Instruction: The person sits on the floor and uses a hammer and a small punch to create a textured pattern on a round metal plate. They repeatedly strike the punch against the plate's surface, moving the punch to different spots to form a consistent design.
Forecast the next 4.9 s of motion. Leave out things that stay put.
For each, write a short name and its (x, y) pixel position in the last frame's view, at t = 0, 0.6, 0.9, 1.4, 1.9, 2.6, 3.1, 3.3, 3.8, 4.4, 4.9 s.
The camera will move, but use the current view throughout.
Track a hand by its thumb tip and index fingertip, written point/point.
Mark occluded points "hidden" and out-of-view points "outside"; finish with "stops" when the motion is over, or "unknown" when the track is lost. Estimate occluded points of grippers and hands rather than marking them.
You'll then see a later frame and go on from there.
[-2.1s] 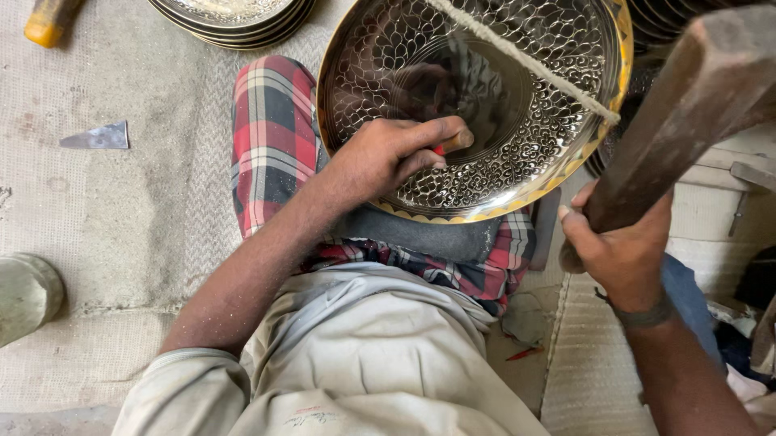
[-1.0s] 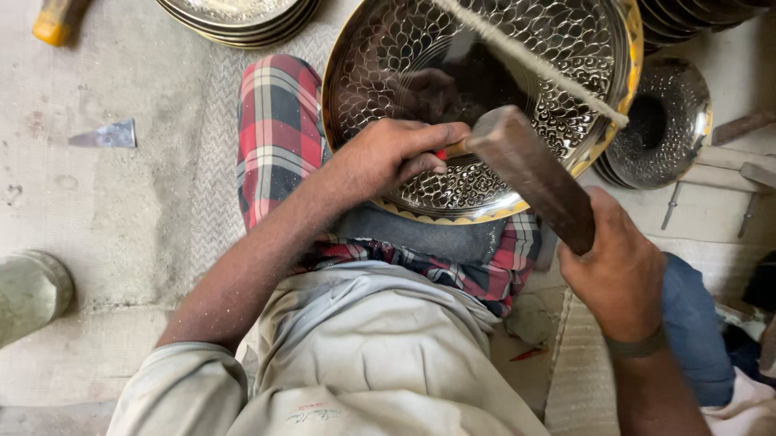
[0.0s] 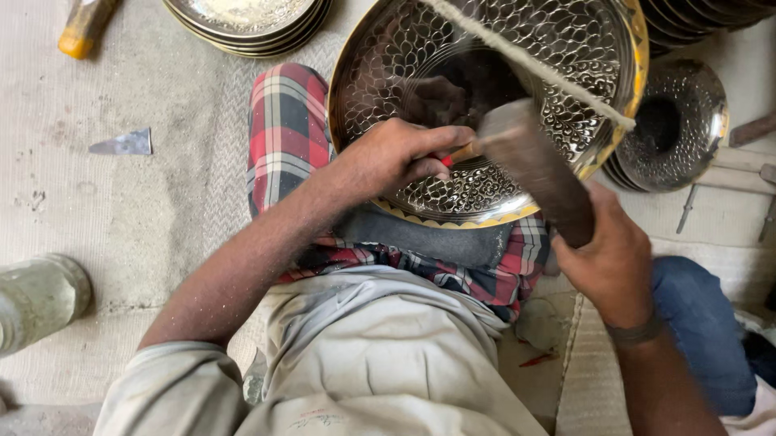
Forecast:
wooden bar mallet: (542, 173) (658, 162) (669, 157) (665, 162) (594, 176) (535, 191) (634, 190) (624, 190) (535, 190) (626, 150) (655, 238)
small punch with red band: (460, 155) (461, 154) (459, 152) (460, 158) (460, 161) (461, 163) (463, 164) (462, 164) (460, 166) (425, 139) (461, 171)
left hand: (449, 172)/(472, 130) (450, 174)/(474, 134) (442, 173)/(474, 134) (445, 175)/(475, 140) (449, 175)/(476, 143) (443, 176)/(478, 144) (444, 176)/(482, 143) (442, 176)/(479, 144) (441, 172)/(481, 146) (426, 160)/(436, 122) (450, 191)/(480, 151)
right hand: (557, 233)/(582, 181) (558, 217)/(592, 191) (559, 217)/(590, 195) (558, 226)/(594, 204) (562, 233)/(585, 186) (550, 239)/(572, 205) (550, 235)/(601, 205) (549, 235)/(603, 202) (544, 251)/(568, 212) (543, 195)/(621, 164) (538, 231)/(620, 204)

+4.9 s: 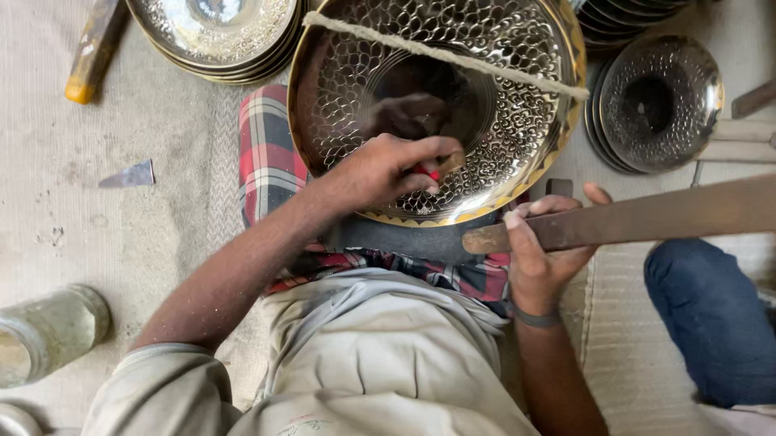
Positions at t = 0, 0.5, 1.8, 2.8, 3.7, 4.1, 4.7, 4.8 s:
wooden bar mallet: (643, 216) (518, 188) (538, 210) (615, 200) (540, 214) (543, 204) (525, 149) (578, 109)
small punch with red band: (443, 168) (450, 174) (452, 176) (455, 173) (451, 174) (425, 158) (408, 167) (409, 167)
left hand: (434, 189)/(459, 147) (444, 192)/(471, 154) (443, 191)/(473, 157) (441, 191)/(472, 158) (439, 194)/(467, 158) (431, 175)/(449, 145) (413, 189)/(405, 152) (413, 187)/(407, 152)
right hand: (522, 220)/(605, 184) (547, 254)/(557, 203) (531, 259)/(564, 212) (541, 250)/(601, 214) (539, 265)/(563, 221) (521, 264)/(559, 219) (531, 219)/(563, 143) (543, 206)/(545, 133)

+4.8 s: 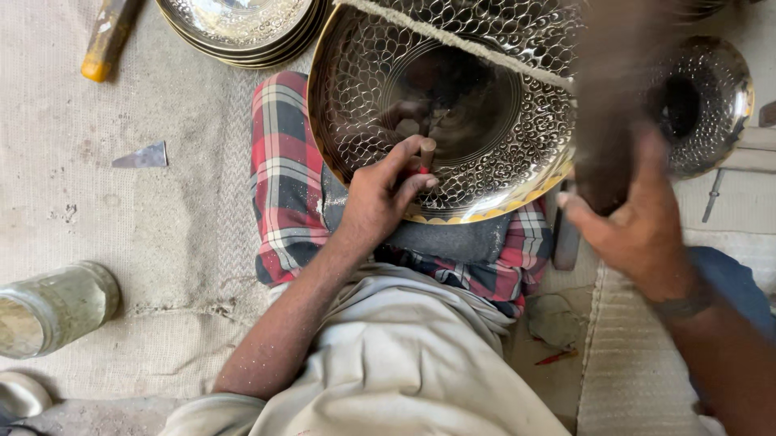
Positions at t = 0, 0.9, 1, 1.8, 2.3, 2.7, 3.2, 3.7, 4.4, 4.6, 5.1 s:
wooden bar mallet: (610, 103) (545, 139) (542, 147) (520, 162) (516, 154) (506, 141) (532, 165) (544, 111) (513, 159) (519, 155) (556, 105)
small punch with red band: (426, 157) (424, 164) (428, 163) (432, 170) (432, 169) (433, 169) (400, 185) (412, 182) stops
left hand: (428, 179)/(424, 142) (427, 184)/(425, 146) (429, 186)/(427, 146) (435, 187)/(430, 148) (437, 189)/(432, 146) (433, 190)/(431, 148) (415, 195)/(397, 163) (421, 198)/(407, 164) stops
right hand: (564, 204)/(573, 127) (587, 221)/(572, 150) (574, 212)/(587, 132) (551, 199)/(521, 133) (542, 202)/(528, 131) (548, 216)/(542, 137) (547, 225)/(563, 155) (548, 192)/(564, 117) (540, 193)/(533, 133) (566, 190)/(546, 124) (557, 175)/(571, 100)

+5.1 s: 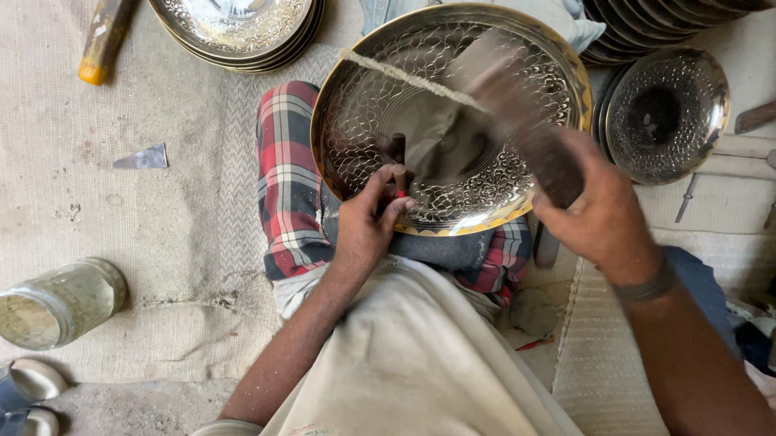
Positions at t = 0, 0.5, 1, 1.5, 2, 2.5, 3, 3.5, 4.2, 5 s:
wooden bar mallet: (527, 127) (528, 122) (496, 160) (497, 164) (532, 192) (534, 164) (518, 129) (483, 181) (498, 196) (547, 134)
small punch with red band: (400, 185) (402, 183) (402, 184) (403, 186) (404, 187) (356, 176) (394, 177) (389, 180) (414, 166) (418, 165)
left hand: (410, 204)/(394, 169) (410, 203)/(396, 168) (410, 202)/(398, 167) (408, 202)/(398, 169) (405, 200)/(397, 167) (370, 184)/(355, 157) (397, 195)/(390, 161) (394, 192)/(385, 161) (415, 185)/(415, 151) (421, 185)/(422, 150)
right hand: (526, 190)/(541, 125) (523, 194)/(540, 132) (536, 212)/(531, 147) (529, 219)/(531, 148) (549, 217)/(536, 157) (539, 220)/(570, 160) (516, 224)/(551, 157) (542, 240)/(517, 175) (520, 253)/(541, 205) (529, 221)/(578, 136)

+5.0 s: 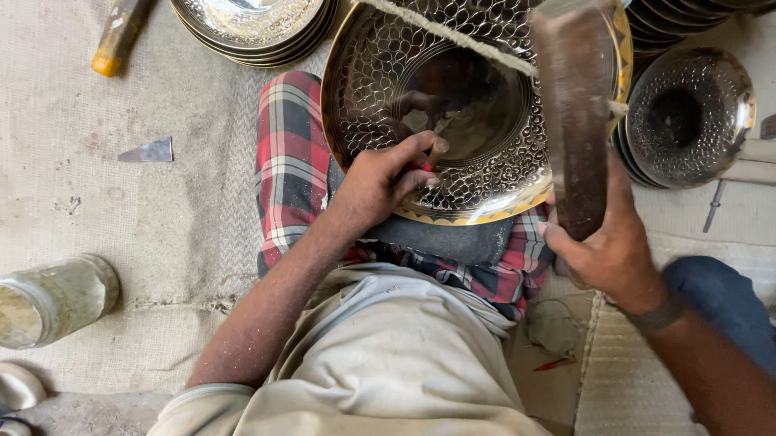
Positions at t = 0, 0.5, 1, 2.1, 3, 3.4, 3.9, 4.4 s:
wooden bar mallet: (575, 121) (502, 161) (524, 130) (490, 154) (581, 141) (525, 181) (517, 197) (584, 219)
small punch with red band: (430, 159) (428, 164) (431, 157) (436, 165) (438, 160) (436, 161) (433, 165) (450, 166)
left hand: (433, 181)/(436, 142) (434, 184)/(430, 155) (431, 182)/(438, 139) (436, 182)/(444, 145) (435, 185)/(444, 138) (433, 184)/(446, 139) (429, 186)/(444, 142) (439, 185)/(471, 150)
right hand: (552, 218)/(611, 120) (555, 232)/(540, 166) (537, 221)/(570, 146) (535, 224)/(528, 152) (543, 233)/(601, 156) (553, 269)/(567, 190) (552, 282)/(564, 212) (542, 260)/(584, 235)

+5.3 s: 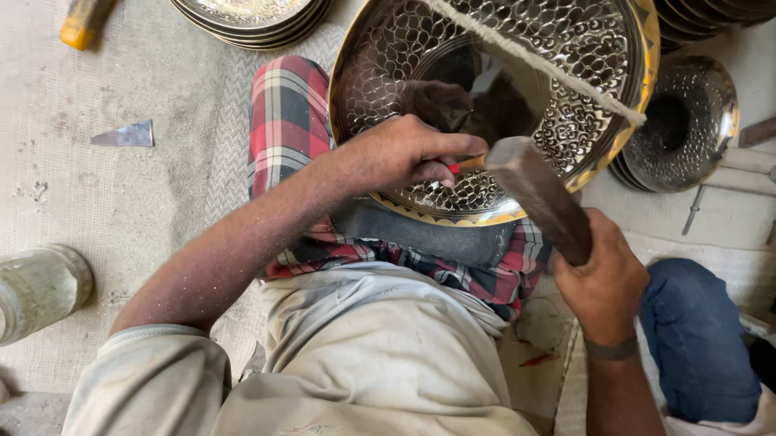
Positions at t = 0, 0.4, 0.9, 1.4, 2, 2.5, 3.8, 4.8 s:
wooden bar mallet: (543, 200) (558, 194) (545, 197) (554, 179) (553, 182) (662, 168) (673, 175) (596, 202)
right hand: (557, 251)/(581, 213) (558, 245)/(594, 206) (557, 256)/(585, 213) (574, 244)/(596, 199) (573, 238)/(596, 195) (582, 232)/(628, 204) (567, 235)/(602, 207) (561, 248)/(597, 210)

